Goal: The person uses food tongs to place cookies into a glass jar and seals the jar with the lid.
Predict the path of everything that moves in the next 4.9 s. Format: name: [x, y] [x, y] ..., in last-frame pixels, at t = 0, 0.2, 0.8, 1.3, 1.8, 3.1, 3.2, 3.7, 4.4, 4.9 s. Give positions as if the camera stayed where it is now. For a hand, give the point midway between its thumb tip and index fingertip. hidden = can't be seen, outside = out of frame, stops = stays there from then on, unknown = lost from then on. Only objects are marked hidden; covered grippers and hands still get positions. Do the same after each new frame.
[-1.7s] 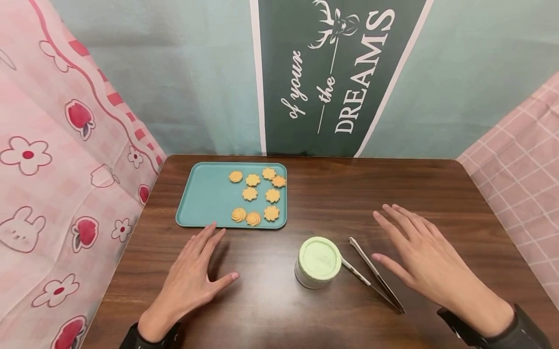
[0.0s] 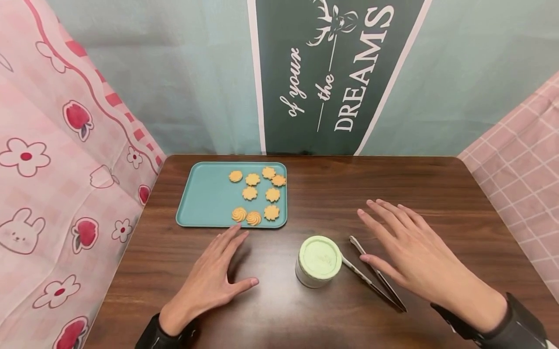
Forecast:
left hand: [257, 259] [261, 258] [274, 260] [286, 265] [294, 265] [317, 272] [317, 272] [321, 272] [326, 272] [327, 270]
right hand: [368, 235] [364, 235] [353, 239] [347, 242] [339, 246] [324, 268] [324, 268] [319, 271] [316, 272] [313, 273]

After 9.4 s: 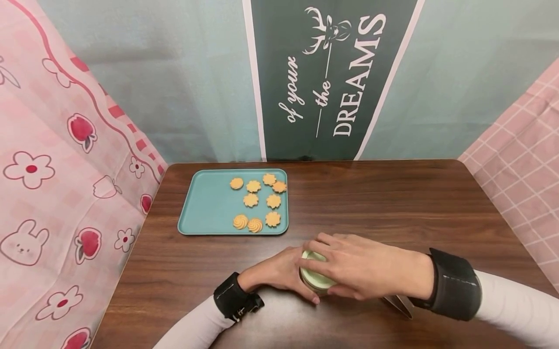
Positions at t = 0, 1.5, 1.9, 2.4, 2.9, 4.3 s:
light green jar lid: [322, 267] [321, 266] [322, 266] [322, 267] [322, 266] [346, 216]
right hand: [320, 283] [310, 277] [315, 279] [319, 282] [319, 281] [342, 221]

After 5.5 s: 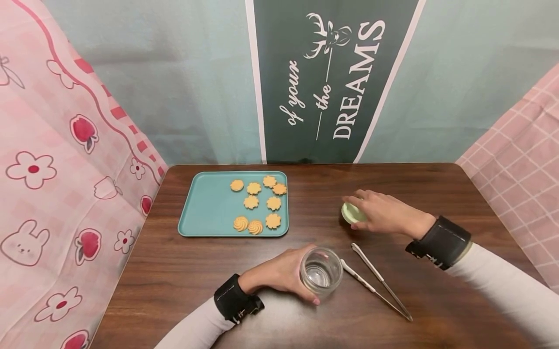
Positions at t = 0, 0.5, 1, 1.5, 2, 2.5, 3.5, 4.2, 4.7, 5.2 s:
right hand: [355, 215] [358, 222] [359, 224] [358, 224] [358, 221] [367, 214] [385, 227] [389, 254] [390, 271] [382, 278]

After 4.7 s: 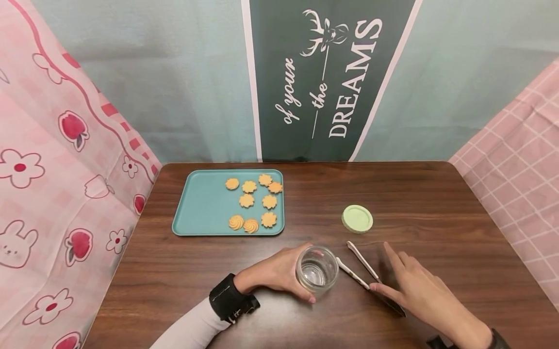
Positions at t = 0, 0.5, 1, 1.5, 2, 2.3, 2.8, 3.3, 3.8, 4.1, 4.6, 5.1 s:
metal food tongs: [370, 279] [370, 279] [370, 279] [368, 278] [368, 277] [368, 277] [369, 273] [368, 264] [368, 253] [365, 244] [351, 231] [334, 224]
right hand: [386, 269] [377, 276] [375, 277] [373, 274] [371, 273] [371, 276] [374, 274] [377, 265] [376, 255] [372, 243] [359, 231] [342, 223]

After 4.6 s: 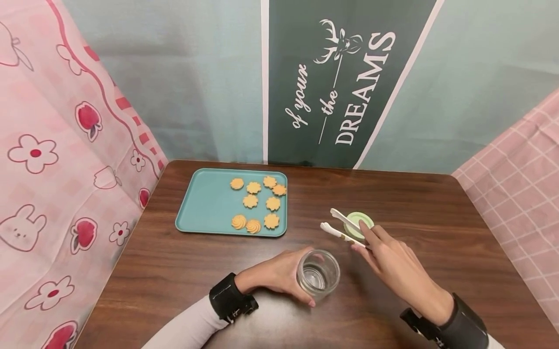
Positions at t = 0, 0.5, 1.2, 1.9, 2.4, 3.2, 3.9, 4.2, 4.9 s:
clear glass jar: [318, 274] [318, 274] [318, 274] [319, 273] [318, 274] [318, 274] [318, 274] [317, 272] [313, 264]
metal food tongs: [355, 238] [339, 229] [318, 224] [304, 222] [300, 223] [297, 223] [297, 224] [297, 224] [302, 217]
left hand: [326, 286] [324, 287] [325, 286] [326, 284] [326, 284] [327, 284] [328, 284] [326, 282] [323, 274]
right hand: [363, 238] [345, 229] [323, 224] [307, 224] [302, 224] [298, 227] [299, 227] [299, 227] [305, 219]

